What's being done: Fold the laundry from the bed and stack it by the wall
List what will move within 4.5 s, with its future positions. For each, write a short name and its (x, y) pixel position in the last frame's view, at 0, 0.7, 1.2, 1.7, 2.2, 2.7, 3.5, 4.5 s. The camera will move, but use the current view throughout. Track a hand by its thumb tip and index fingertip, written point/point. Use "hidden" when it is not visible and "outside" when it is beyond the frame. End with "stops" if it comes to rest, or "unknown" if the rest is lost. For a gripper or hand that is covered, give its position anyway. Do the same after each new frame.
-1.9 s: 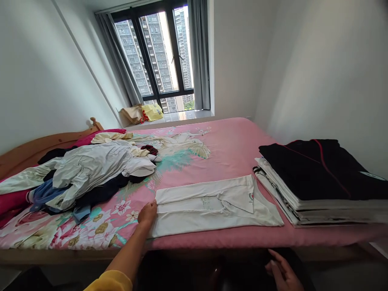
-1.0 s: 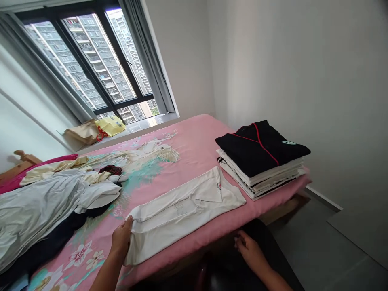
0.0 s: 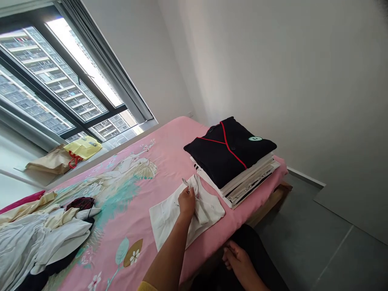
white T-shirt with black characters: (191, 214) (188, 211) (187, 217) (187, 217) (187, 217) (187, 217) (189, 222) (188, 223)
left hand: (193, 188)/(195, 191) (197, 228)/(191, 209) (170, 266)/(165, 246) (167, 267)/(169, 249) (166, 269)/(168, 247) (167, 273)/(168, 249) (150, 216)/(157, 205) (173, 224)/(163, 210)
right hand: (223, 247)/(222, 251) (223, 246)/(222, 250) (224, 250)/(218, 244) (220, 225)/(207, 215) (206, 225)/(198, 210) (186, 210)/(190, 195) (187, 210)/(186, 198) (187, 210)/(185, 198)

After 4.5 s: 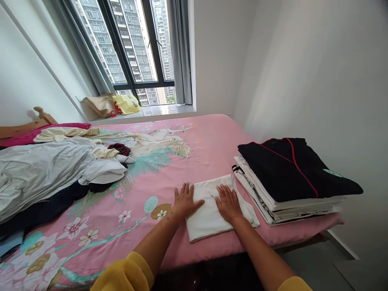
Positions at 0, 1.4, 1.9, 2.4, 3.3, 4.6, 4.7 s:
white T-shirt with black characters: (213, 209) (213, 197) (202, 201) (208, 221) outside (200, 218) (200, 218)
left hand: (204, 203)/(193, 186) (203, 189)/(209, 188) (218, 227)/(226, 219) unknown

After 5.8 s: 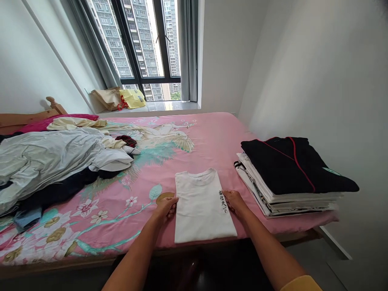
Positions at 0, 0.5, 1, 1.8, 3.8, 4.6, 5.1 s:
left hand: (180, 197)/(174, 204) (179, 194)/(173, 200) (178, 180)/(173, 186) unknown

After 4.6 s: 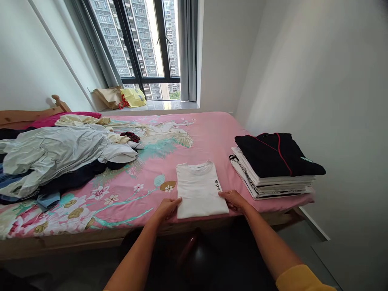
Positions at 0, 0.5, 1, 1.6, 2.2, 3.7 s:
left hand: (183, 197)/(175, 206) (182, 211)/(177, 220) (191, 200)/(196, 191) (192, 194)/(195, 183) (191, 182)/(188, 173) (178, 199)/(173, 193)
right hand: (219, 192)/(225, 198) (226, 207)/(230, 215) (208, 209)/(204, 195) (207, 197)/(204, 185) (203, 185)/(205, 176) (228, 194)/(230, 189)

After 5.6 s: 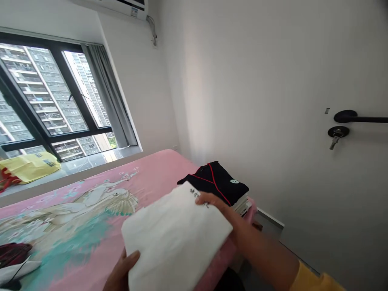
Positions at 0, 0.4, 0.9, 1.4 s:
white T-shirt with black characters: (176, 238) (210, 176) (215, 186) (214, 187)
right hand: (197, 203)/(189, 200) (225, 163)/(218, 161) (229, 175)/(223, 171) (228, 175)/(225, 173)

